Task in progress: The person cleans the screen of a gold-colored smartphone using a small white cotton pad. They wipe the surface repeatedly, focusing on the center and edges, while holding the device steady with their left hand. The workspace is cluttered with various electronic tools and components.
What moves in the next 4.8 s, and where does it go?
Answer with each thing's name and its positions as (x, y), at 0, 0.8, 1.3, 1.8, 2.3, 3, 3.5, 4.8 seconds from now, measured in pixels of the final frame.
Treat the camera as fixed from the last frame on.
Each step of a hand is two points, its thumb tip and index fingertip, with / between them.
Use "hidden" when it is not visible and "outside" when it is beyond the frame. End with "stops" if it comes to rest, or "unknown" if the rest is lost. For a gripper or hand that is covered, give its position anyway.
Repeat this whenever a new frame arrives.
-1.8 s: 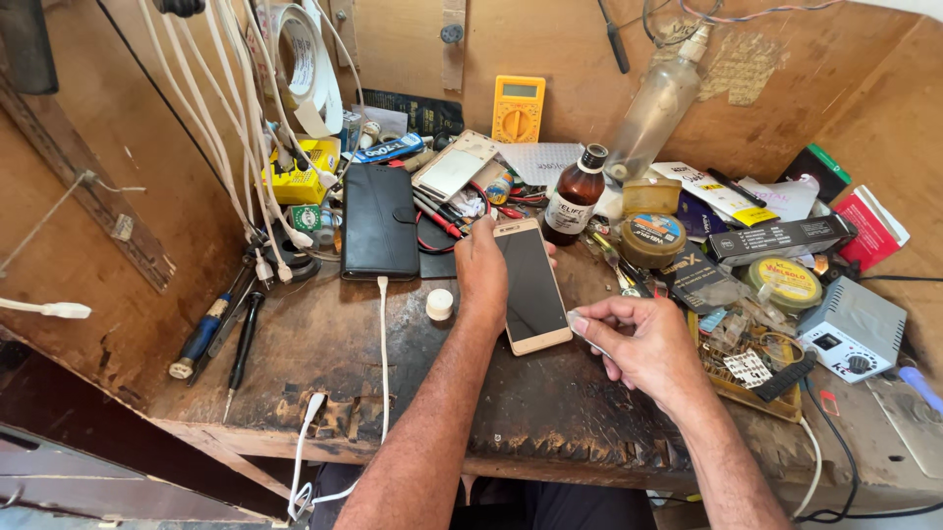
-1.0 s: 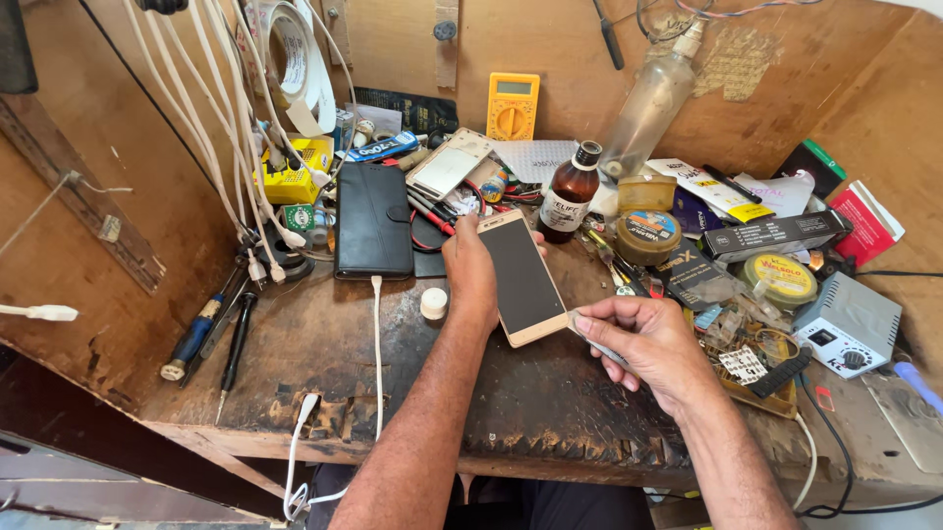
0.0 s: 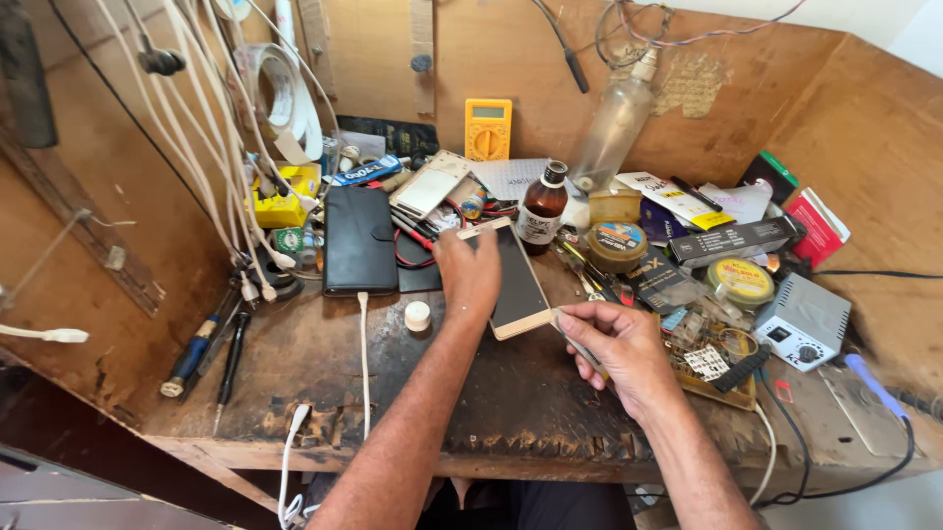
gold smartphone: (514, 283) (513, 274) (511, 273) (514, 268) (521, 264) (501, 257) stops
thin flat pry blade tool: (582, 350) (569, 321) (571, 321) (590, 332) (594, 329) (596, 323) (589, 319) (584, 316)
left hand: (488, 227)/(457, 230) (513, 229)/(459, 218) (519, 237)/(464, 217) (533, 253)/(452, 218) (535, 277)/(486, 216) (528, 254)/(453, 218) (531, 256)/(442, 220) (530, 254)/(446, 222)
right hand: (565, 321)/(559, 317) (557, 314)/(560, 303) (556, 314)/(559, 300) (563, 312)/(567, 297) (565, 308)/(569, 293) (576, 302)/(582, 290) (569, 301)/(571, 283) (562, 299)/(567, 283)

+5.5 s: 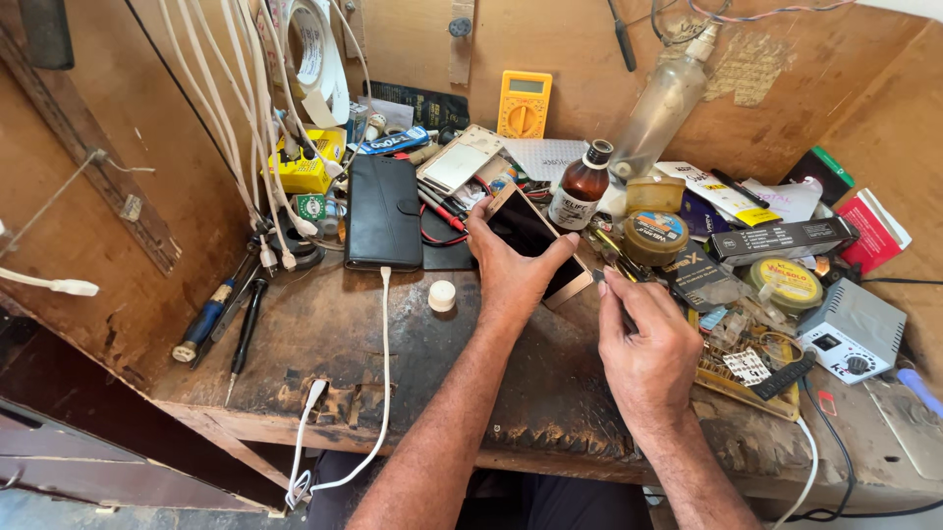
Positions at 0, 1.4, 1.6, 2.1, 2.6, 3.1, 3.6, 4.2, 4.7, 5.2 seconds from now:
thin flat pry blade tool: (622, 309) (626, 286) (621, 284) (605, 286) (605, 280) (601, 261) (595, 263) (593, 252) (585, 253) (585, 245)
left hand: (571, 238)/(483, 200) (566, 237)/(485, 193) (564, 236)/(485, 194) (565, 236)/(486, 196) (565, 237)/(484, 199) (563, 235)/(481, 196) (563, 234)/(480, 198) (531, 210)/(486, 197) (502, 202)/(474, 188) (639, 375)/(631, 345)
right hand: (605, 288)/(609, 273) (602, 275)/(606, 257) (599, 274)/(600, 259) (591, 273)/(591, 261) (588, 267)/(590, 255) (587, 260)/(588, 250) (580, 256)/(580, 242) (579, 256)/(580, 246) (557, 260)/(573, 251) (556, 250)/(578, 236)

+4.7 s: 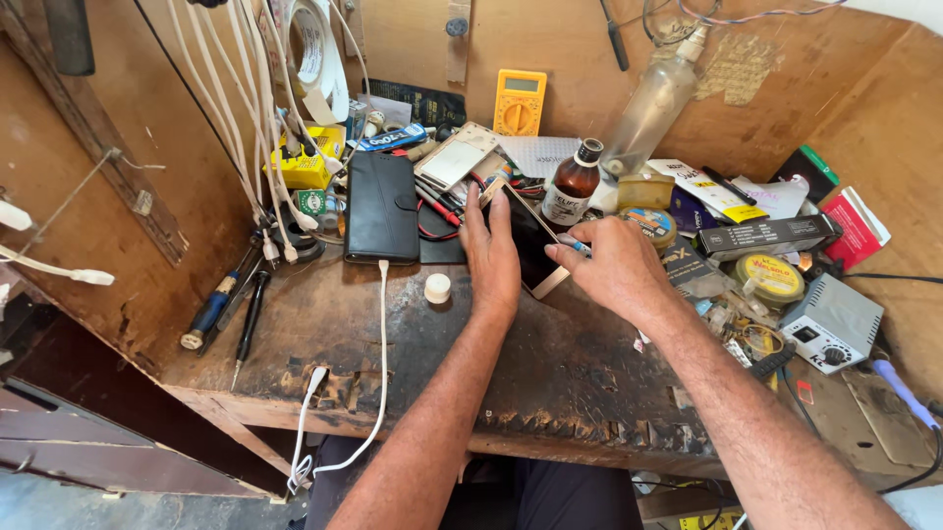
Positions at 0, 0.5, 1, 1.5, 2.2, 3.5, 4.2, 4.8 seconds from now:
left hand: (498, 196)/(471, 183) (624, 359)/(618, 331) (594, 396)/(598, 367) (589, 362)/(601, 340) (529, 190)/(471, 182) (519, 194)/(506, 201) stops

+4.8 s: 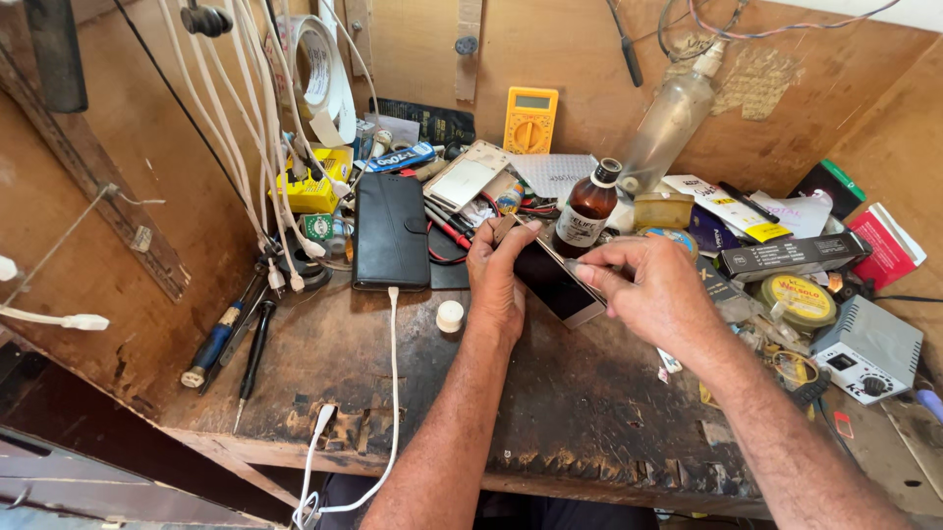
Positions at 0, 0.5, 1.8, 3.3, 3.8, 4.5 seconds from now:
thin flat pry blade tool: (597, 274) (594, 288) (586, 267) (569, 254) (573, 257) (591, 260)
left hand: (529, 226)/(516, 228) (527, 227)/(516, 226) (504, 207)/(522, 214) (511, 210)/(528, 215) (521, 210)/(536, 220) (534, 211)/(549, 219)
right hand: (579, 273)/(581, 268) (582, 272)/(579, 274) (571, 272)/(577, 259) (561, 257)/(564, 251) (565, 257)/(567, 254) (579, 266)/(591, 264)

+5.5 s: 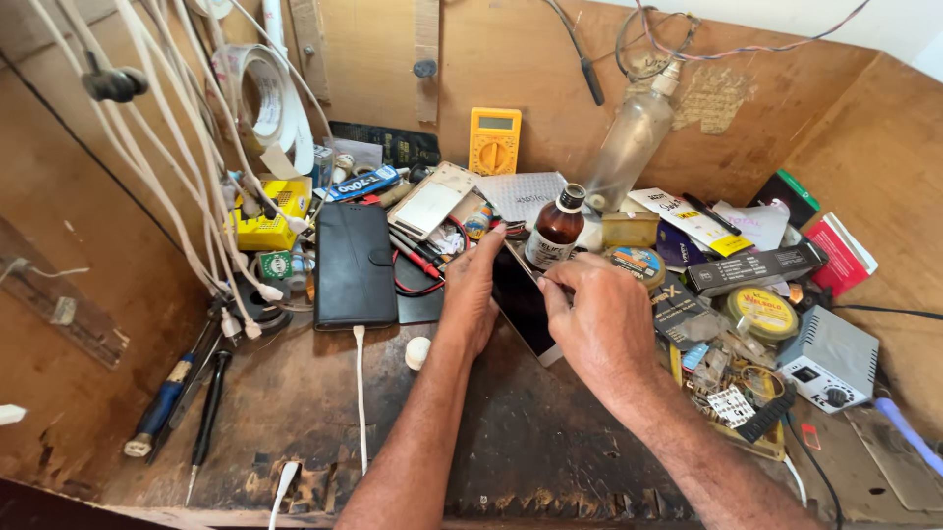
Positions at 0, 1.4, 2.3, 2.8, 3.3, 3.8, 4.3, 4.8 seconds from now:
thin flat pry blade tool: (554, 284) (576, 309) stops
brown bottle with white label: (556, 230) (556, 230) (622, 227) (591, 252) (580, 256) (575, 258) stops
left hand: (498, 230)/(516, 241) (503, 255)/(508, 252) (493, 253)/(494, 259) (492, 257)/(486, 267) stops
right hand: (543, 285)/(550, 282) (557, 257)/(595, 205) (615, 268)/(619, 196) (626, 271)/(589, 224) (602, 264)/(572, 232) stops

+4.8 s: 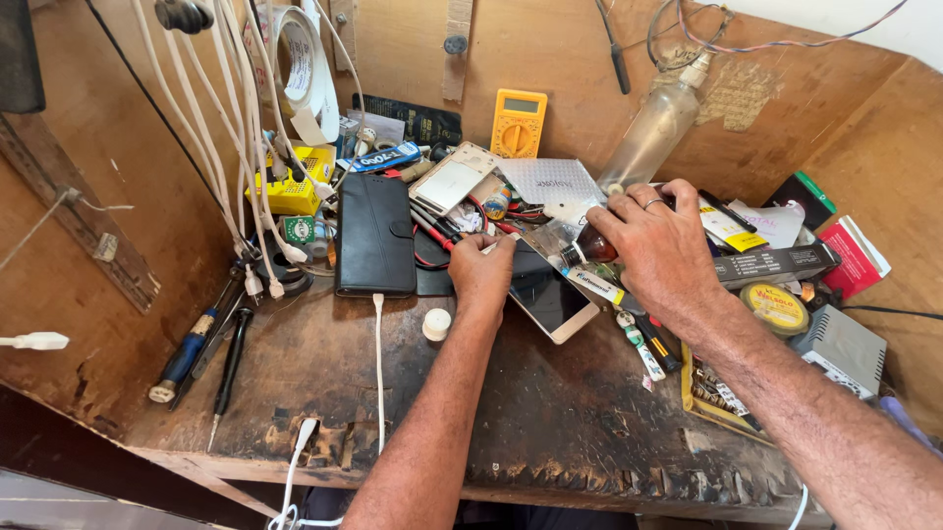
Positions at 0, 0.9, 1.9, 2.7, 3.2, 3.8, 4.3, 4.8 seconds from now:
thin flat pry blade tool: (594, 283) (594, 283) (594, 283) (577, 276) (574, 270) (567, 259) (555, 250) (550, 249)
brown bottle with white label: (597, 241) (616, 189) (575, 212) stops
left hand: (511, 236)/(502, 244) (513, 237)/(510, 251) (526, 236)/(529, 241) (524, 217)/(524, 239) (525, 222)/(523, 250) stops
right hand: (626, 248)/(595, 217) (590, 207)/(612, 180) (602, 260)/(624, 238) (570, 280)/(579, 273) (564, 273)/(572, 267) (557, 263)/(568, 260) (553, 252)/(563, 254) (549, 250)/(559, 247)

